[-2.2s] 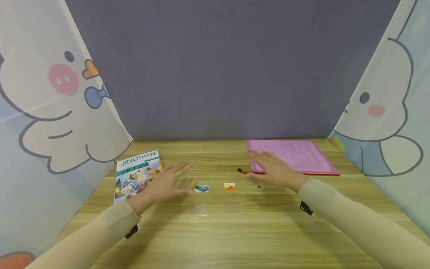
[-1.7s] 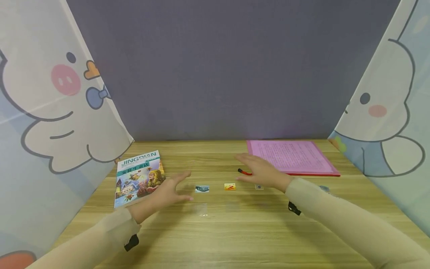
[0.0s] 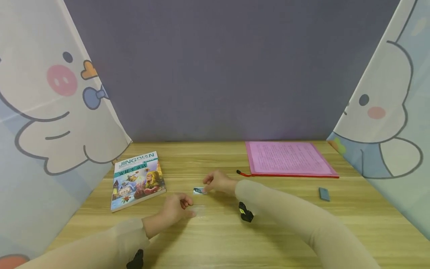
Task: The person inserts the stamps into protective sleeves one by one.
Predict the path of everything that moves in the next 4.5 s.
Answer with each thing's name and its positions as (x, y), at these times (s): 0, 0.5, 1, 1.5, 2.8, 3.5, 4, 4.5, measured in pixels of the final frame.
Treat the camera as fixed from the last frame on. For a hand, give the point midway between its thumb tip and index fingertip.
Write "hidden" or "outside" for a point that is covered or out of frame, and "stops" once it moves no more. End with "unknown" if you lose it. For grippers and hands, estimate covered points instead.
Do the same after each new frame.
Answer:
blue and white postage stamp: (200, 191) (199, 191) (199, 191) (198, 192) (208, 171) (219, 159) (224, 157) (225, 158)
clear plastic stamp sleeve: (199, 211) (198, 210) (197, 210) (197, 210) (197, 189) (201, 171) (208, 165) (210, 163)
left hand: (191, 217) (191, 217) (191, 217) (192, 219) (192, 193) (199, 175) (206, 169) (208, 167)
right hand: (201, 191) (200, 195) (201, 195) (197, 193) (208, 171) (222, 160) (228, 159) (229, 159)

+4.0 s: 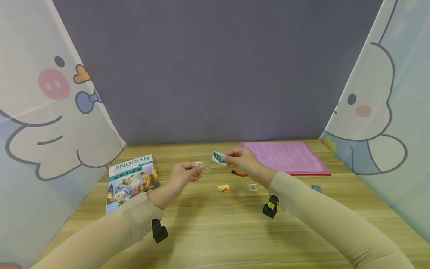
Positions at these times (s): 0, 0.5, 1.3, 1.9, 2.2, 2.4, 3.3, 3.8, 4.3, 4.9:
clear plastic stamp sleeve: (204, 166) (205, 164) (205, 164) (206, 162) (207, 163) (209, 163) (212, 161) (214, 161) stops
left hand: (202, 169) (204, 167) (204, 167) (206, 166) (208, 166) (210, 166) (213, 163) stops

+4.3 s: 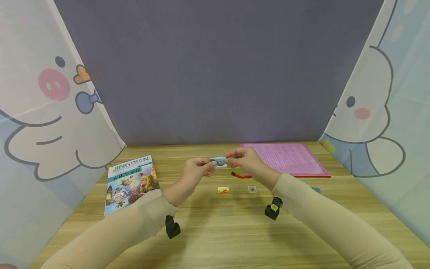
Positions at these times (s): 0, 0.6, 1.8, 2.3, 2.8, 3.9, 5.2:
blue and white postage stamp: (219, 161) (218, 161) (225, 158) (224, 157) (223, 160) (217, 159) (198, 171)
clear plastic stamp sleeve: (215, 161) (217, 161) (224, 158) (224, 157) (222, 160) (217, 159) (198, 171)
left hand: (215, 165) (216, 165) (215, 159) (216, 160) (214, 161) (209, 162) (188, 170)
right hand: (225, 161) (224, 161) (232, 157) (231, 157) (230, 159) (225, 158) (203, 175)

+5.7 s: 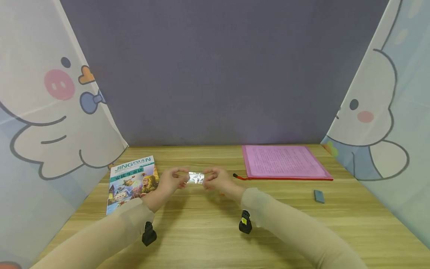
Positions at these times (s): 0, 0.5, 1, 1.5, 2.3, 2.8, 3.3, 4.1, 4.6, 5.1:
blue and white postage stamp: (196, 178) (194, 185) (193, 190) stops
clear plastic stamp sleeve: (196, 178) (194, 185) (193, 190) stops
left hand: (186, 176) (184, 185) (183, 191) (183, 194) (182, 188) (196, 188) (213, 200) (226, 214) stops
right hand: (201, 181) (199, 189) (198, 194) (198, 195) (203, 190) (218, 186) (225, 190) (225, 194) stops

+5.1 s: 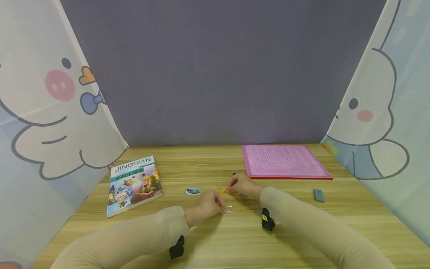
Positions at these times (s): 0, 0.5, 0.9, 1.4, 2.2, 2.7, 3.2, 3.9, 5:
yellow and red postage stamp: (225, 191) (226, 187) (227, 181) (228, 170) (231, 156) (232, 150) (232, 150) (231, 152) (229, 155)
clear plastic stamp sleeve: (227, 209) (226, 209) (225, 203) (222, 184) (221, 164) (219, 157) stops
left hand: (224, 216) (224, 214) (223, 205) (221, 184) (221, 164) (220, 158) stops
right hand: (227, 194) (227, 191) (229, 183) (230, 172) (235, 157) (235, 153) (234, 152) (233, 154) (232, 158)

